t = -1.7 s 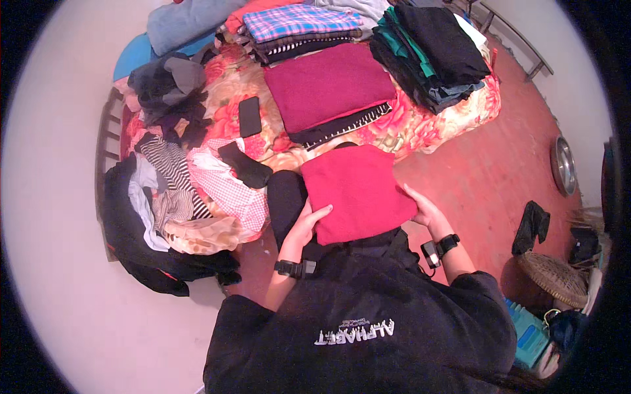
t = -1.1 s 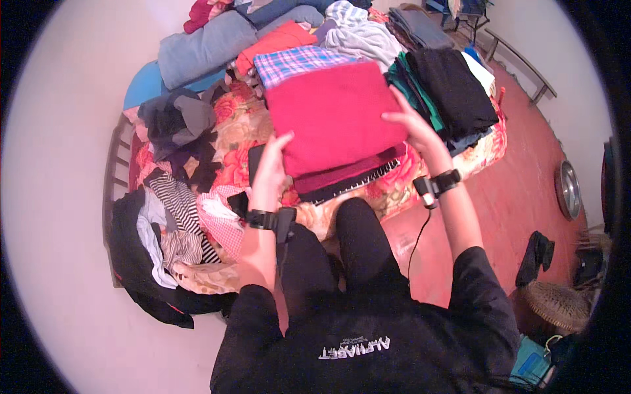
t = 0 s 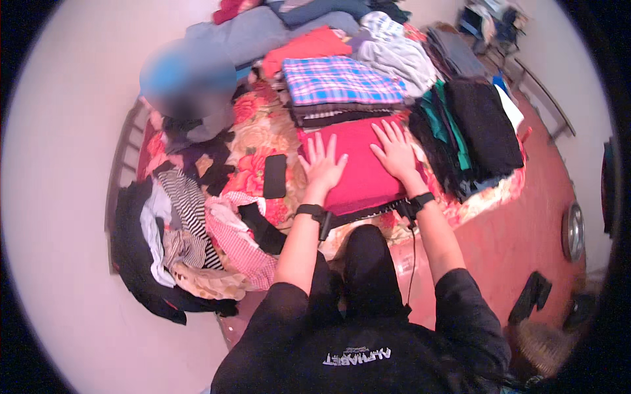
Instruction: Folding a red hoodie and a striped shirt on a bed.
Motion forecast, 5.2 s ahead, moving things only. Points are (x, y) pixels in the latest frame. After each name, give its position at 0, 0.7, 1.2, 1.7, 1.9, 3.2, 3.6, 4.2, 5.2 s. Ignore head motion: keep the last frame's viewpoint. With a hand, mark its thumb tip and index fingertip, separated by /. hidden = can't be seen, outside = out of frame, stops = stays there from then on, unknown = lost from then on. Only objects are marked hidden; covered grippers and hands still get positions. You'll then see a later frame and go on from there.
black-and-white striped shirt: (185, 207) (185, 207) (185, 207) (185, 207) (185, 207) (169, 226) (128, 254) (181, 328) (291, 358)
left hand: (348, 159)/(333, 137) (353, 195)/(342, 174) (222, 252)/(201, 241) (223, 251)/(207, 252) (222, 250)/(205, 249) (131, 249)/(133, 246) (90, 276)/(103, 277) (88, 309)/(93, 297) (144, 340)/(137, 325)
right hand: (375, 149)/(378, 127) (394, 168)/(395, 147) (379, 263)/(395, 240) (374, 244)/(386, 223) (374, 244)/(387, 223) (368, 242)/(380, 222) (316, 250)/(310, 230) (270, 300)/(263, 289) (486, 309)/(509, 291)

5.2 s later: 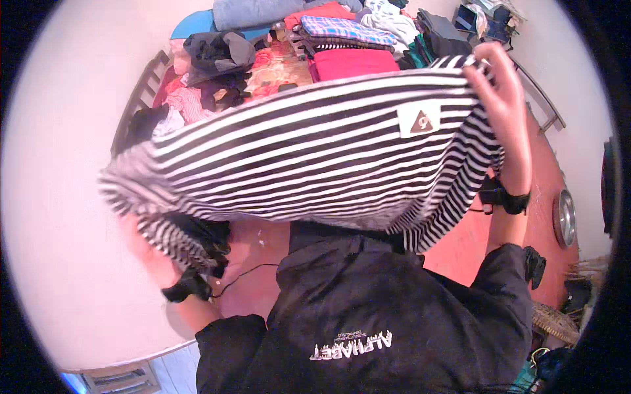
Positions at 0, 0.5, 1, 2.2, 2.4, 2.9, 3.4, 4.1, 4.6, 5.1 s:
black-and-white striped shirt: (315, 158) (345, 224) (342, 227) (342, 214) (343, 216) (340, 223) (345, 210) (345, 209) (351, 201) (345, 207)
left hand: (136, 216)/(134, 200) (278, 253)/(284, 248) (285, 180)/(290, 181) (286, 208)/(296, 207) (288, 216)/(294, 218) (282, 209)/(287, 210) (241, 216)/(240, 213) (205, 225)/(209, 230) (196, 227)/(200, 214) (191, 228)/(191, 235)
right hand: (463, 72)/(473, 63) (397, 197)/(395, 191) (370, 169)/(373, 164) (389, 196)/(385, 196) (380, 199)/(376, 197) (380, 191)/(373, 180) (423, 165)/(422, 162) (452, 192)/(453, 187) (457, 177)/(457, 177) (482, 207)/(485, 206)

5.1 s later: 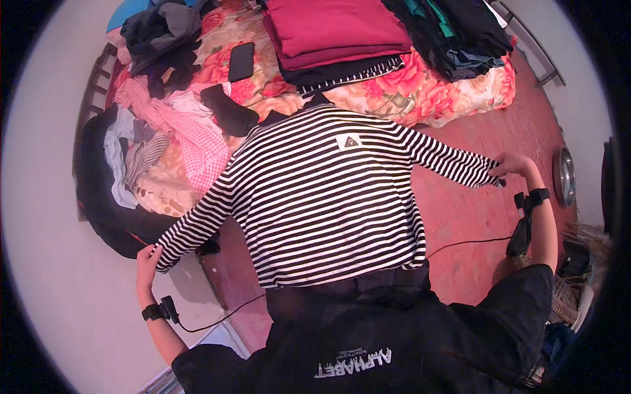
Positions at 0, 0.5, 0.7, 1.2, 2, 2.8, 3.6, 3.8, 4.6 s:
black-and-white striped shirt: (325, 197) (322, 209) (321, 195) (316, 195) (324, 193) (323, 191) (319, 191) (320, 193) (320, 185)
left hand: (159, 247)/(162, 253) (225, 218)/(230, 197) (326, 276)/(336, 235) (363, 247)/(366, 213) (233, 178)/(235, 171) (236, 163)/(235, 150) (226, 159)/(234, 160) (234, 160)/(241, 157) (308, 219)/(301, 197)
right hand: (493, 176)/(495, 174) (421, 172)/(406, 149) (368, 269)/(356, 249) (390, 161)/(388, 153) (399, 120)/(392, 116) (381, 123)/(373, 107) (365, 245)/(358, 218) (371, 232)/(375, 219) (377, 124)/(369, 115)

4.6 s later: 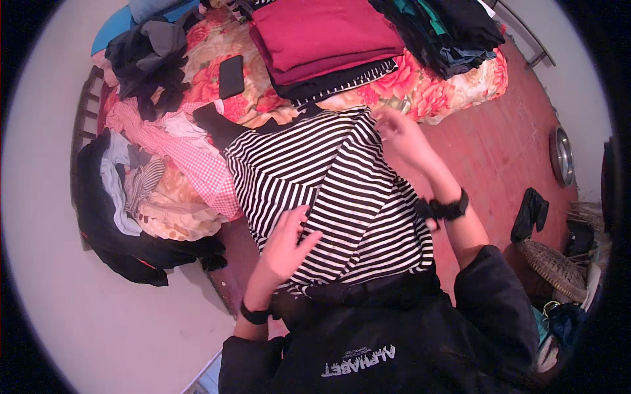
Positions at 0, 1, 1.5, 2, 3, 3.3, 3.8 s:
black-and-white striped shirt: (323, 199) (332, 194) (325, 201) (323, 207) (330, 217) (327, 209) (325, 209)
left hand: (315, 234)/(306, 212) (304, 268)/(303, 248) (318, 273)/(315, 243) (290, 239)/(293, 218) (306, 255)/(295, 215) (305, 259)/(293, 231) (301, 272)/(290, 238)
right hand: (376, 131)/(367, 122) (389, 179)/(388, 153) (404, 173)/(403, 169) (352, 272)/(338, 259) (423, 234)/(421, 236) (418, 240)/(418, 239) (415, 233)/(417, 224)

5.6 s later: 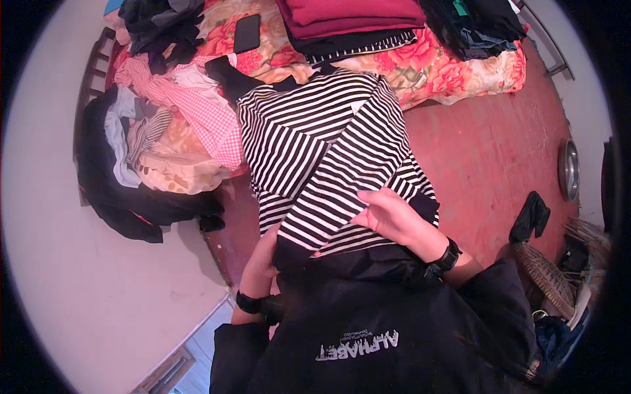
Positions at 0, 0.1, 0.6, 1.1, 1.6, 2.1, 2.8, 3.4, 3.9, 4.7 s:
black-and-white striped shirt: (330, 164) (331, 163) (331, 163) (330, 164) (331, 163) (331, 162) (331, 163) (332, 160) (333, 164) (330, 139)
left hand: (281, 224)/(306, 221) (300, 224)/(316, 215) (307, 223)/(311, 199) (306, 215)/(308, 196) (308, 213)/(318, 201) (295, 199)/(305, 194) (303, 229)/(303, 208) (333, 217)/(331, 183) (253, 101)/(248, 99) (230, 73)/(223, 69)
right hand: (360, 192)/(352, 198) (358, 199)/(351, 204) (354, 202)/(350, 203) (351, 202)/(347, 203) (351, 204)/(346, 205) (362, 199)/(363, 195) (348, 212)/(341, 211) (364, 178)/(351, 147) (377, 70)/(370, 81) (385, 40)/(387, 33)

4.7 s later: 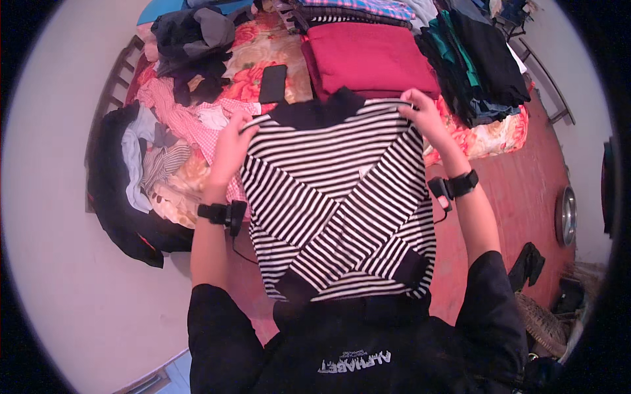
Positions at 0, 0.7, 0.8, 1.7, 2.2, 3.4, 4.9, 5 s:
black-and-white striped shirt: (338, 199) (342, 216) (342, 217) (345, 229) (347, 235) (343, 247) stops
left hand: (254, 126)/(247, 121) (227, 207)/(223, 200) (246, 256)/(244, 249) (257, 271)/(259, 257) (256, 279)/(244, 249) (265, 300)/(257, 289) (300, 326)/(318, 309) (299, 285)/(309, 263)
right hand: (399, 110)/(402, 103) (446, 160)/(445, 151) (448, 208)/(446, 199) (422, 259)/(413, 246) (429, 248)/(424, 234) (438, 265)/(441, 249) (413, 303)/(401, 282) (402, 280)/(397, 254)

